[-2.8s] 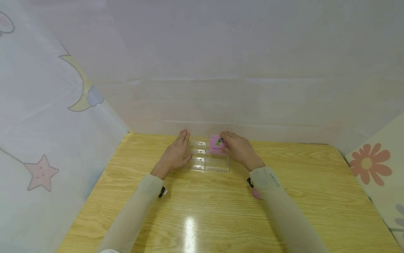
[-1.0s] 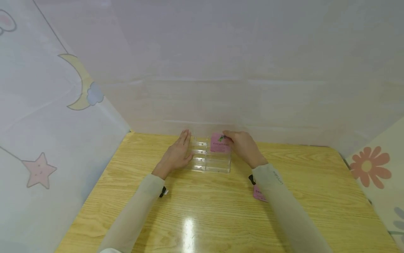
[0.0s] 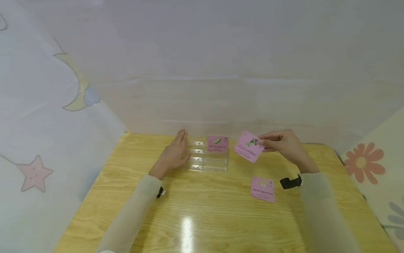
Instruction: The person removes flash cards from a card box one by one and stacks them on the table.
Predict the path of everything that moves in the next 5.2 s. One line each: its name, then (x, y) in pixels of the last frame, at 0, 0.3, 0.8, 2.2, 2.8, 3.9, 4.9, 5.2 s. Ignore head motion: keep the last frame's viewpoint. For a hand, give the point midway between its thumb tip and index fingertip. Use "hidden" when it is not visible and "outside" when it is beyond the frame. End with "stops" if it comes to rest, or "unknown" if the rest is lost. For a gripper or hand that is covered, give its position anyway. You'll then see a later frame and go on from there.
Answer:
pink cucumber flash card: (249, 147) (266, 161) (274, 183) (263, 187) (261, 192) stops
right hand: (265, 141) (277, 154) (282, 175) (271, 180) (272, 175) (248, 147) (232, 139) (229, 140)

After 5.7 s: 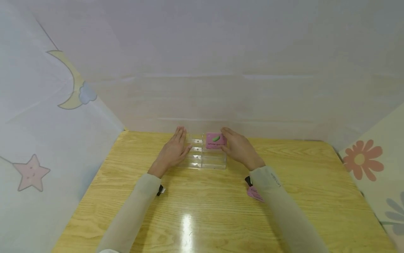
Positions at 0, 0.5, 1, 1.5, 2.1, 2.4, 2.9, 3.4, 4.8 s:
pink white gourd flash card: (217, 141) (216, 142) (216, 142) (216, 141) (228, 134) (239, 141) (252, 153) (258, 166) (262, 186)
right hand: (226, 139) (224, 139) (222, 139) (224, 136) (242, 130) (253, 137) (267, 149) (272, 162) (272, 179)

